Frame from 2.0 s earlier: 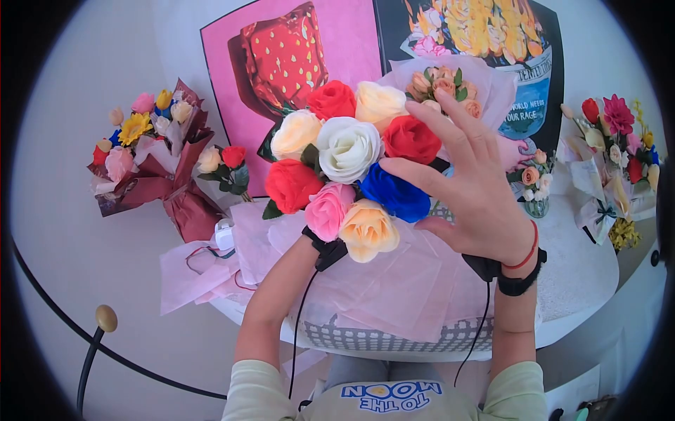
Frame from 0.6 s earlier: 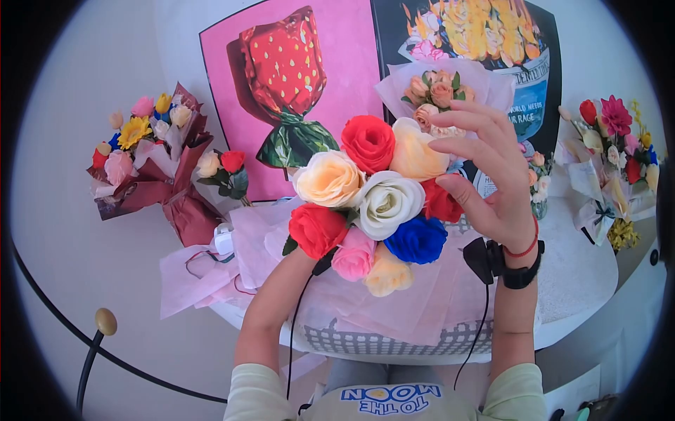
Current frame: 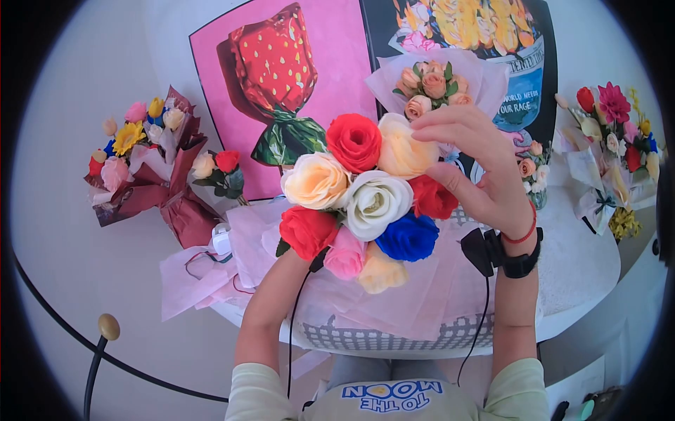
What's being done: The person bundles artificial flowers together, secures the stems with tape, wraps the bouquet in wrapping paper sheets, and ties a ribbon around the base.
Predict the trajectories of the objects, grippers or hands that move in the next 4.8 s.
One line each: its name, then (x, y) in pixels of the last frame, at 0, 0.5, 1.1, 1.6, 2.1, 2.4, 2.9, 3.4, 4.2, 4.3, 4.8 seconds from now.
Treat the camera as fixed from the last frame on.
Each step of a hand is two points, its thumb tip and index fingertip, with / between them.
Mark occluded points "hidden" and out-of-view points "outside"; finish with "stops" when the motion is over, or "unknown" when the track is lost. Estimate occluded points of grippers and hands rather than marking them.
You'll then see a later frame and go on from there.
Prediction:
bunch of multicolored artificial roses: (366, 202) (340, 180) (310, 165) (317, 143) (281, 131) (262, 143) (268, 140) (264, 142) (229, 148) (214, 143) (249, 133)
right hand: (433, 166)/(429, 140) (444, 142)/(442, 128) (391, 172)/(385, 164) (371, 174)/(374, 166) (378, 163)/(382, 145) (361, 185)/(362, 178) (356, 193)/(351, 188) (352, 196)/(360, 205) (352, 160)/(344, 171) (357, 161)/(350, 172) (267, 252)/(251, 248)

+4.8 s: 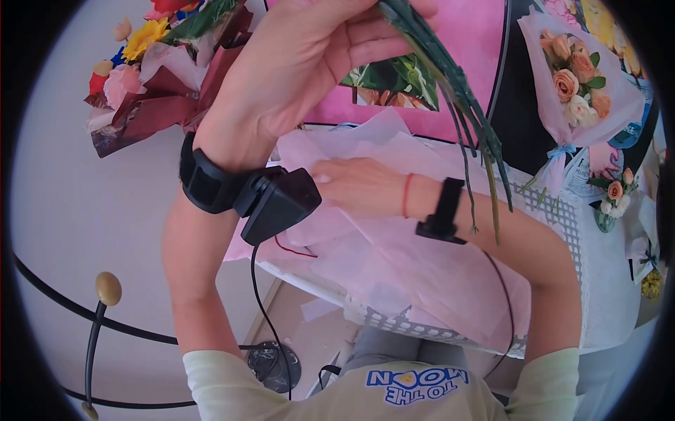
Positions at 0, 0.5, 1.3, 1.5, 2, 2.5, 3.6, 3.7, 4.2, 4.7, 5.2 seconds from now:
bunch of multicolored artificial roses: (395, 16) (365, 13) outside outside outside (423, 88) (427, 93) (429, 97) (437, 98) (466, 102) (481, 94)
white tape dispenser: (280, 162) (291, 152) (333, 160) (345, 163) (380, 171) (447, 198) (464, 207) stops
left hand: outside outside (344, 27)/(373, 43) (348, 23)/(377, 37) (379, 35)/(414, 54) (443, 135)/(454, 148) (457, 141)/(464, 152) (457, 142)/(464, 152) (463, 152)/(467, 162) (486, 153)/(490, 165) (503, 153)/(502, 163)
right hand: (335, 203)/(313, 194) (306, 184)/(308, 172) (300, 179)/(291, 153) (291, 162)/(278, 143) (408, 189)/(410, 155) (468, 207)/(471, 190) (473, 182)/(474, 185) (472, 182)/(476, 185) (500, 188)/(496, 198) (513, 196)/(507, 203) (518, 200)/(512, 209)

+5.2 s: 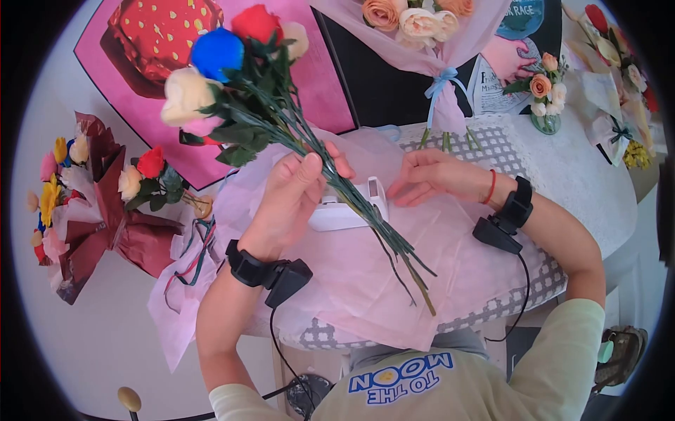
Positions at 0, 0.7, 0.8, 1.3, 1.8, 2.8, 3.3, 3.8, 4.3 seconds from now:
bunch of multicolored artificial roses: (258, 107) (274, 111) (273, 110) (274, 113) (275, 109) (282, 101) (280, 99) stops
strip of clear tape: (383, 187) (390, 187) (392, 185) (358, 184) (342, 173) (349, 160) (353, 158) (352, 158) hidden
left hand: (313, 154)/(339, 154) (324, 158)/(345, 157) (323, 158)/(345, 157) (324, 153)/(350, 157) (327, 151)/(354, 146) (339, 144)/(360, 148) (338, 143)/(362, 149) (339, 141)/(362, 140) (345, 133)/(359, 132)
right hand: (403, 170)/(404, 181) (403, 185)/(409, 190) (406, 183)/(414, 188) (376, 183)/(402, 172) (349, 170)/(382, 149) (353, 171)/(386, 146) (352, 166)/(388, 148) (352, 164)/(376, 134) (348, 164)/(341, 112)

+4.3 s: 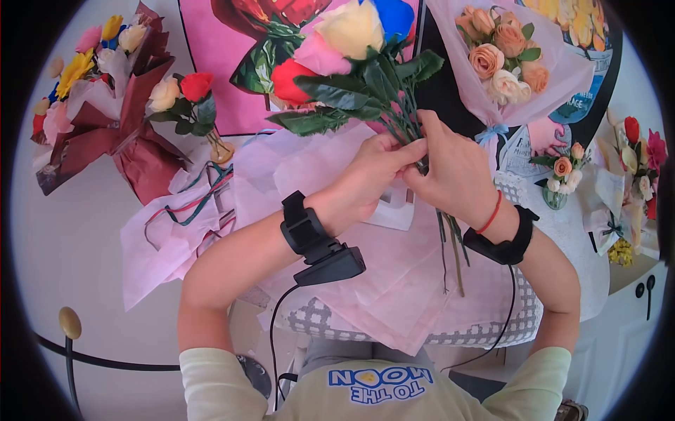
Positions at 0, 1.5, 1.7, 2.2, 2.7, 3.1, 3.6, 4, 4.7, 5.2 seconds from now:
bunch of multicolored artificial roses: (374, 82) (353, 91) (355, 87) (354, 84) (344, 79) (327, 92) (331, 92) (324, 87) (293, 122) (286, 147)
strip of clear tape: hidden (419, 167) (420, 170) (430, 175) (437, 168) (435, 162) (431, 163) (439, 164) (428, 186) (424, 188)
left hand: (423, 140)/(427, 145) (418, 155)/(428, 152) (419, 157)/(429, 153) (429, 169)/(436, 163) (426, 147)/(424, 148) (421, 141)/(418, 140) (420, 149)/(427, 134) (417, 147)/(424, 150) (414, 180)/(410, 165) (413, 211)/(407, 185)
right hand: (410, 166)/(422, 122) (428, 160)/(429, 149) (428, 163)/(425, 155) (429, 168)/(428, 152) (441, 158)/(453, 133) (448, 156)/(463, 131) (444, 162)/(457, 140) (449, 161)/(466, 138) (443, 180)/(456, 163) (438, 187)/(439, 170)

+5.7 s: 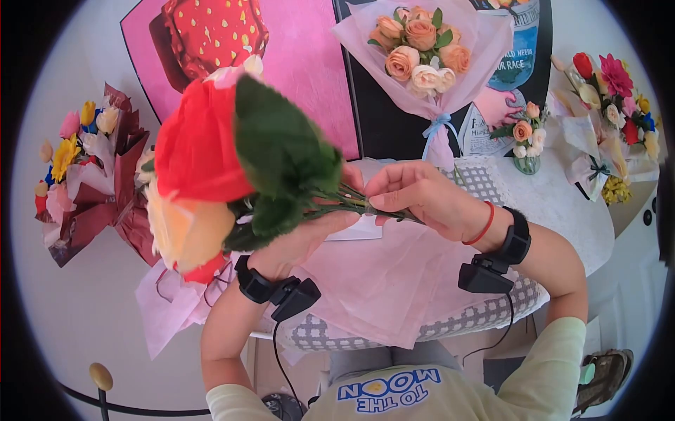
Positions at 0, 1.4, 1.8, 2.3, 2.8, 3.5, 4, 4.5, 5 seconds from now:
bunch of multicolored artificial roses: (253, 179) (250, 146) (241, 141) (235, 134) (230, 102) (177, 50) (241, 119) (253, 172) (267, 181)
left hand: (358, 222)/(347, 176) (325, 174)/(318, 157) (313, 170)/(323, 157) (292, 162)/(313, 147) (298, 143)/(312, 130) (196, 114)/(197, 117) (241, 163)/(228, 141) (251, 177)/(238, 155) (262, 191)/(248, 168)
right hand: (375, 201)/(368, 198) (372, 209)/(365, 210) (363, 214)/(363, 221) (361, 205)/(346, 215) (343, 219)/(336, 209) (333, 228)/(326, 193) (302, 227)/(298, 164) (283, 228)/(273, 189) (292, 222)/(278, 183)

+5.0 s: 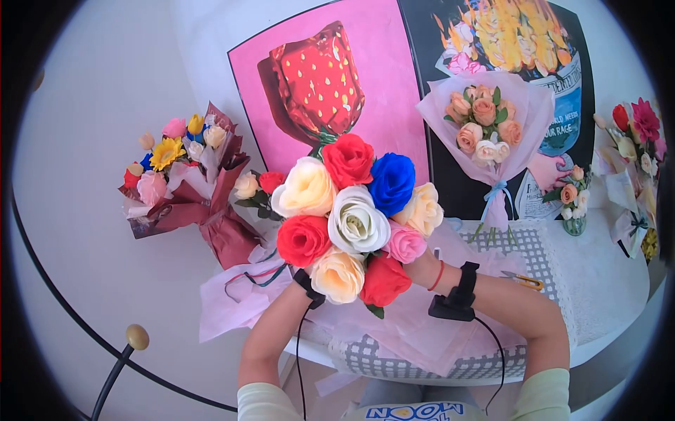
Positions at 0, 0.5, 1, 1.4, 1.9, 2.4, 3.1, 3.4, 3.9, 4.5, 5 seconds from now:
bunch of multicolored artificial roses: (355, 221) (348, 222) (352, 254) (349, 250) (356, 247) (342, 212) (343, 212) (330, 207) (350, 249) (365, 264) (361, 267)
left hand: (347, 229)/(338, 208) (347, 228)/(339, 206) (340, 245)/(334, 222) (349, 240)/(343, 216) (354, 239)/(349, 214) (351, 230)/(346, 205) (352, 235)/(348, 208) (357, 226)/(353, 199) (352, 236)/(350, 209) (357, 244)/(357, 216) (359, 237)/(357, 218)
right hand: (373, 255)/(368, 222) (397, 227)/(398, 193) (393, 212)/(382, 181) (405, 203)/(400, 187) (408, 200)/(404, 186) (412, 230)/(408, 160) (398, 239)/(402, 234) (399, 251)/(399, 225) (418, 277)/(417, 204) (406, 231)/(392, 196) (401, 207)/(389, 202)

